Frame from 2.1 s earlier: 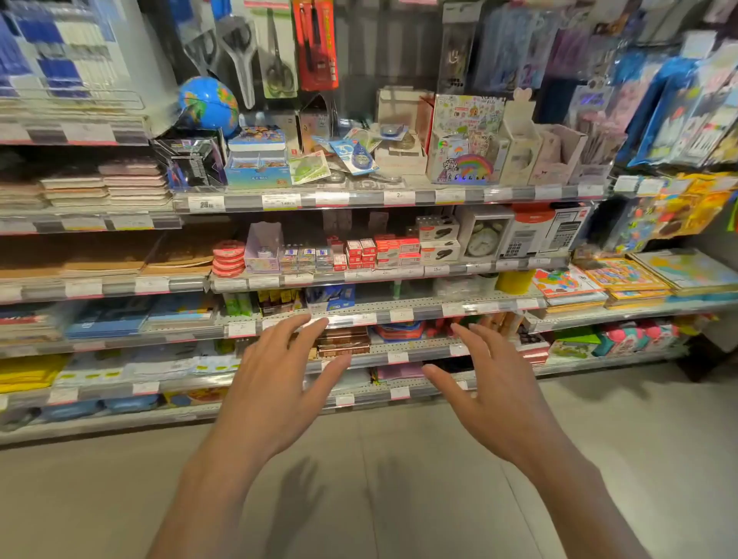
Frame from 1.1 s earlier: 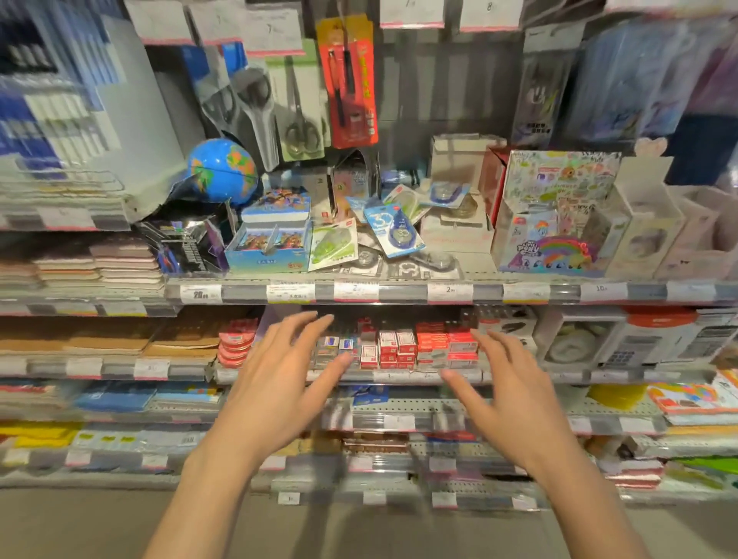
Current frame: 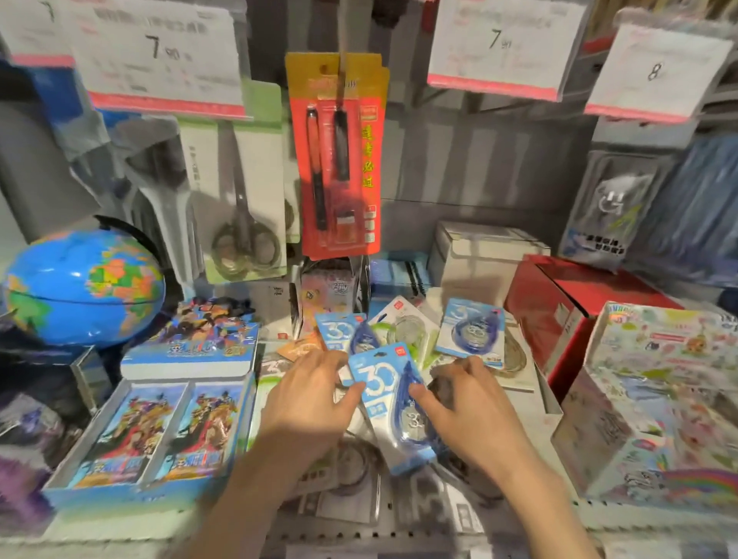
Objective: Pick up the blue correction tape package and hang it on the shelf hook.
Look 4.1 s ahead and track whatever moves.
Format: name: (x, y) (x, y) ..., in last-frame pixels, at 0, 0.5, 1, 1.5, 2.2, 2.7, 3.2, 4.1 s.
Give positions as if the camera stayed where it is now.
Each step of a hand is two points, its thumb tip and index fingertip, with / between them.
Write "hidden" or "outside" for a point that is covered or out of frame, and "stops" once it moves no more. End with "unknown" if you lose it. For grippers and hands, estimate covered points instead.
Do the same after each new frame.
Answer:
blue correction tape package: (395, 406) (390, 412) (395, 362) (667, 289) outside outside outside (680, 175)
left hand: (362, 376)/(349, 357) (358, 378)/(350, 359) (354, 331)/(348, 307) (603, 257)/(597, 226) outside outside outside (643, 199)/(675, 117)
right hand: (413, 386)/(432, 376) (407, 387)/(413, 387) (411, 350)/(421, 332) (683, 276)/(692, 254) outside outside outside (705, 216)/outside

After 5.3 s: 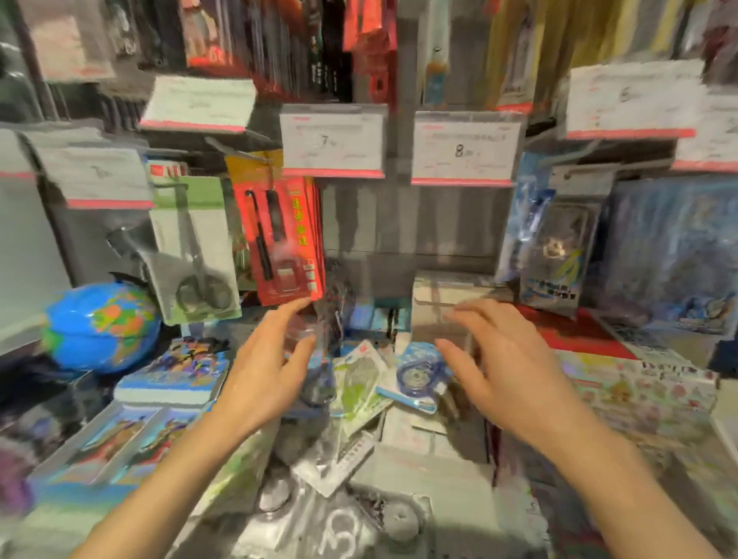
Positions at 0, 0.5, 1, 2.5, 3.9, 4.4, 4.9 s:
blue correction tape package: (317, 380) (303, 383) (286, 374) (644, 270) (565, 230) (547, 225) (544, 225)
left hand: (312, 335)/(312, 295) (281, 386)/(287, 367) (263, 385)/(278, 362) (573, 173)/(564, 136) (530, 257)/(527, 206) (514, 248)/(513, 187) (509, 263)/(512, 207)
right hand: (442, 344)/(449, 324) (310, 391)/(328, 377) (291, 388)/(305, 360) (683, 304)/(687, 241) (585, 255)/(594, 211) (558, 265)/(590, 203) (561, 273)/(594, 215)

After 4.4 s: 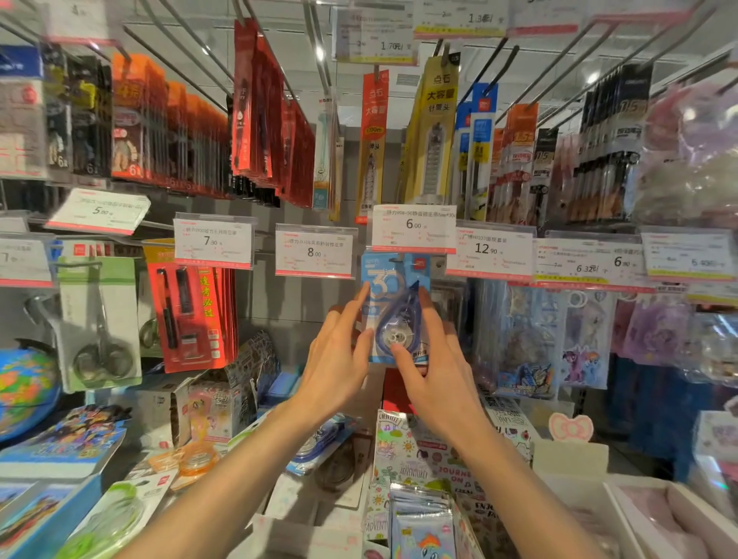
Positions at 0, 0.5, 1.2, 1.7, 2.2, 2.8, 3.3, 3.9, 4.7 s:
blue correction tape package: (395, 308) (394, 308) (379, 305) (379, 305) (379, 305) (379, 305) (379, 305) (379, 305) hidden
blue correction tape package: (321, 444) (321, 444) (321, 444) (311, 434) (321, 441) (287, 415) (317, 386) (430, 345) (411, 314)
left hand: (371, 325)/(367, 278) (366, 338)/(367, 293) (216, 384)/(220, 344) (232, 434)/(244, 415) (275, 441)/(284, 430) (247, 431)/(254, 423) (278, 408)/(279, 411) (362, 323)/(368, 324) (357, 253)/(370, 239)
right hand: (395, 341)/(419, 292) (396, 348)/(426, 301) (293, 405)/(313, 372) (277, 442)/(298, 424) (301, 439)/(328, 437) (268, 429)/(297, 401) (305, 418)/(335, 370) (450, 376)/(467, 320) (433, 340)/(452, 293)

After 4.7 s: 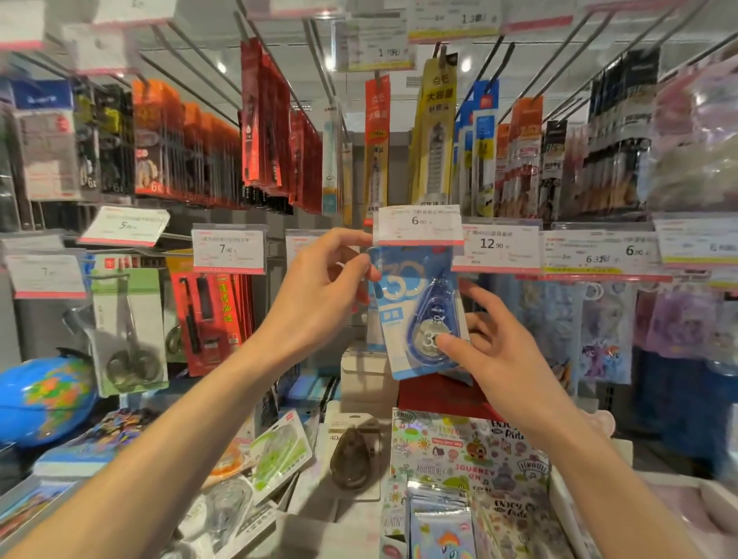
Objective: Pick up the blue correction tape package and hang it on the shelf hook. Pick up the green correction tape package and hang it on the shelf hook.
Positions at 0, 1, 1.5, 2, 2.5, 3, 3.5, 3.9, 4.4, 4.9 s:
blue correction tape package: (420, 311) (405, 308) (403, 307) (395, 311) stops
green correction tape package: (278, 454) (278, 454) (278, 454) (278, 454) (278, 454) (271, 447) (285, 450) (288, 433) (255, 388) (284, 343)
left hand: (363, 253)/(375, 239) (381, 332)/(381, 284) (370, 342)/(375, 290) (322, 380)/(323, 346) (174, 460)/(198, 440) (165, 492)/(186, 463) (179, 479)/(197, 451) (213, 436)/(222, 418) (191, 367)/(200, 348) (179, 284)/(185, 248)
right hand: (441, 336)/(459, 289) (416, 342)/(432, 292) (410, 343)/(433, 300) (369, 391)/(392, 347) (241, 473)/(290, 451) (252, 459)/(289, 430) (267, 449)/(297, 421) (274, 430)/(292, 408) (229, 388)/(248, 360) (253, 343)/(275, 316)

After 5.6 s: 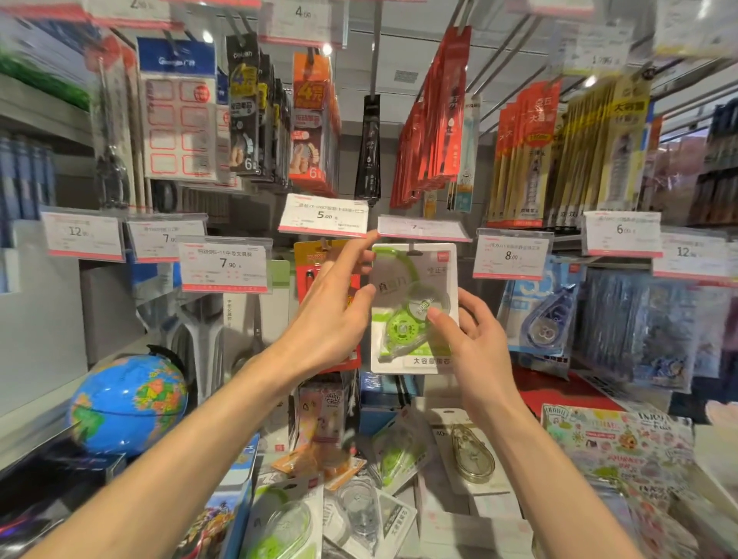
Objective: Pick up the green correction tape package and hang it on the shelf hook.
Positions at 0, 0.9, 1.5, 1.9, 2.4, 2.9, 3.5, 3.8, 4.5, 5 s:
green correction tape package: (414, 308) (409, 307) (401, 300) (398, 294) (398, 294) (398, 294) (398, 294) (398, 294) hidden hidden
green correction tape package: (280, 524) (280, 524) (280, 524) (280, 524) (277, 546) (285, 509) (361, 442) (428, 411) (434, 320) (413, 300)
left hand: (370, 284)/(381, 228) (376, 317)/(386, 276) (369, 326)/(371, 285) (304, 446)/(314, 416) (284, 508)/(283, 507) (288, 477)/(296, 452) (329, 437)/(330, 409) (392, 413)/(386, 383) (391, 284)/(389, 230) (377, 290)/(384, 234)
right hand: (430, 311)/(444, 288) (426, 320)/(453, 276) (411, 333)/(435, 285) (374, 426)/(384, 407) (312, 516)/(324, 492) (334, 497)/(323, 471) (403, 429)/(394, 398) (437, 422)/(446, 361) (454, 336)/(469, 287) (430, 309)/(448, 268)

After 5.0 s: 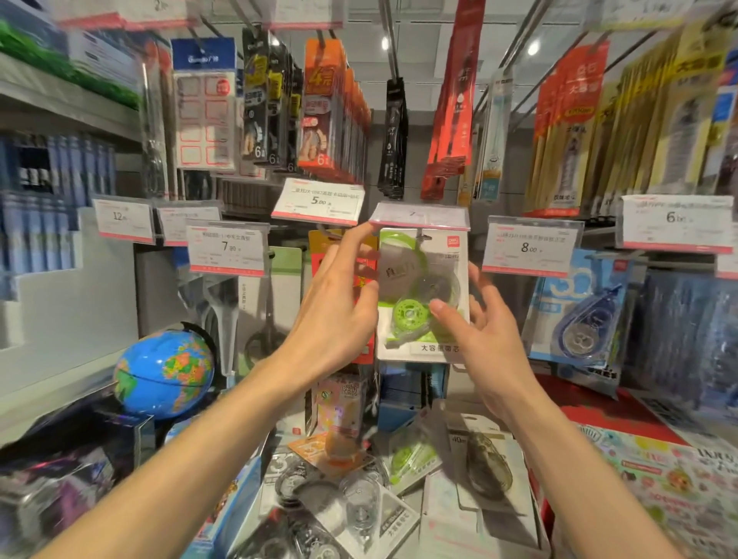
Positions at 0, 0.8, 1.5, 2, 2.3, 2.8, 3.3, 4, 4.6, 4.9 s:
green correction tape package: (409, 454) (409, 454) (408, 453) (418, 446) (423, 430) (411, 439) (417, 440) (443, 332) (422, 305) (420, 298)
white 7.90 price tag: (420, 216) (419, 231) (419, 231) (419, 231) (419, 231) (419, 231) (419, 231) (418, 233) (421, 217) (422, 216)
left hand: (371, 278)/(379, 221) (377, 312)/(382, 261) (393, 443)/(389, 427) (404, 447)/(393, 475) (401, 428)/(407, 432) (381, 425)/(379, 402) (385, 418)/(387, 396) (376, 257)/(387, 262) (368, 224)/(382, 235) (370, 222)/(384, 231)
right hand: (433, 303)/(459, 261) (418, 321)/(446, 270) (433, 438)/(441, 449) (436, 440)/(431, 447) (460, 443)/(445, 430) (459, 452)/(436, 435) (431, 445)/(438, 427) (459, 343)/(470, 321) (437, 314)/(449, 298) (438, 305)/(453, 286)

